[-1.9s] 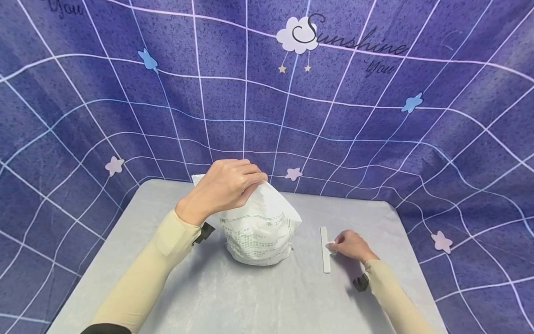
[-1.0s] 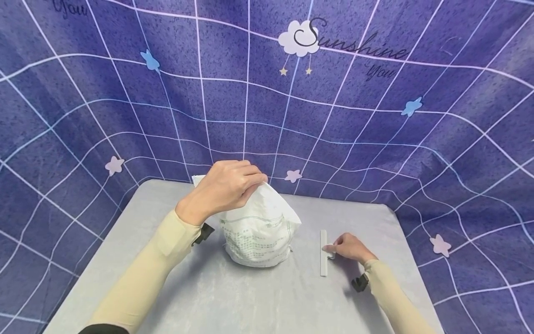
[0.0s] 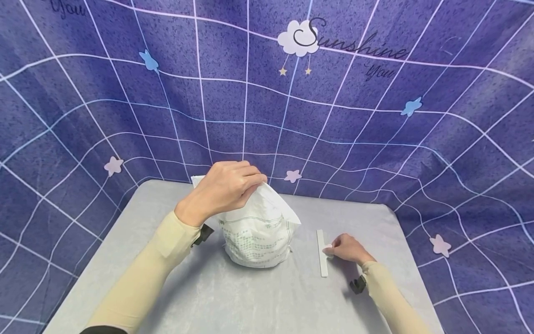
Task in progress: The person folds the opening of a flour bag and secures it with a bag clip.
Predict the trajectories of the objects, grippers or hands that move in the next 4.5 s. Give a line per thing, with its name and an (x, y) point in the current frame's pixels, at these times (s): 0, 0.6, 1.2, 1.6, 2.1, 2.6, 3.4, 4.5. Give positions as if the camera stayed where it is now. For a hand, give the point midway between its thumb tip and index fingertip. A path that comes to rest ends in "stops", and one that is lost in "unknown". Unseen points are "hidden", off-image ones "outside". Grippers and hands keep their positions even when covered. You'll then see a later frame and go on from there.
white bag clip: (323, 252) (323, 254) (322, 254) (323, 254) (325, 245) (323, 230) (323, 208) (323, 195)
right hand: (323, 252) (323, 253) (321, 253) (323, 255) (324, 246) (322, 232) (322, 214) (323, 201)

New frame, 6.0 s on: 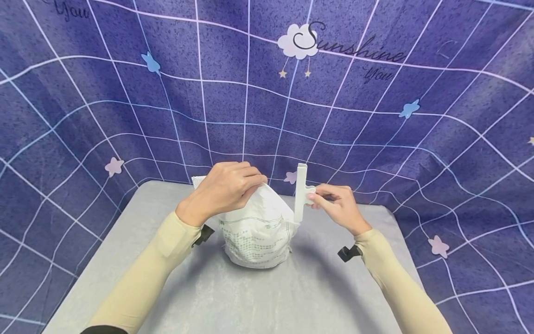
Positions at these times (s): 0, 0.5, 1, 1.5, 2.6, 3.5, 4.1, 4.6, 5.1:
white bag clip: (301, 193) (293, 193) (289, 193) (286, 194) (282, 196) (279, 198) stops
right hand: (305, 198) (298, 197) (294, 197) (290, 197) (288, 199) stops

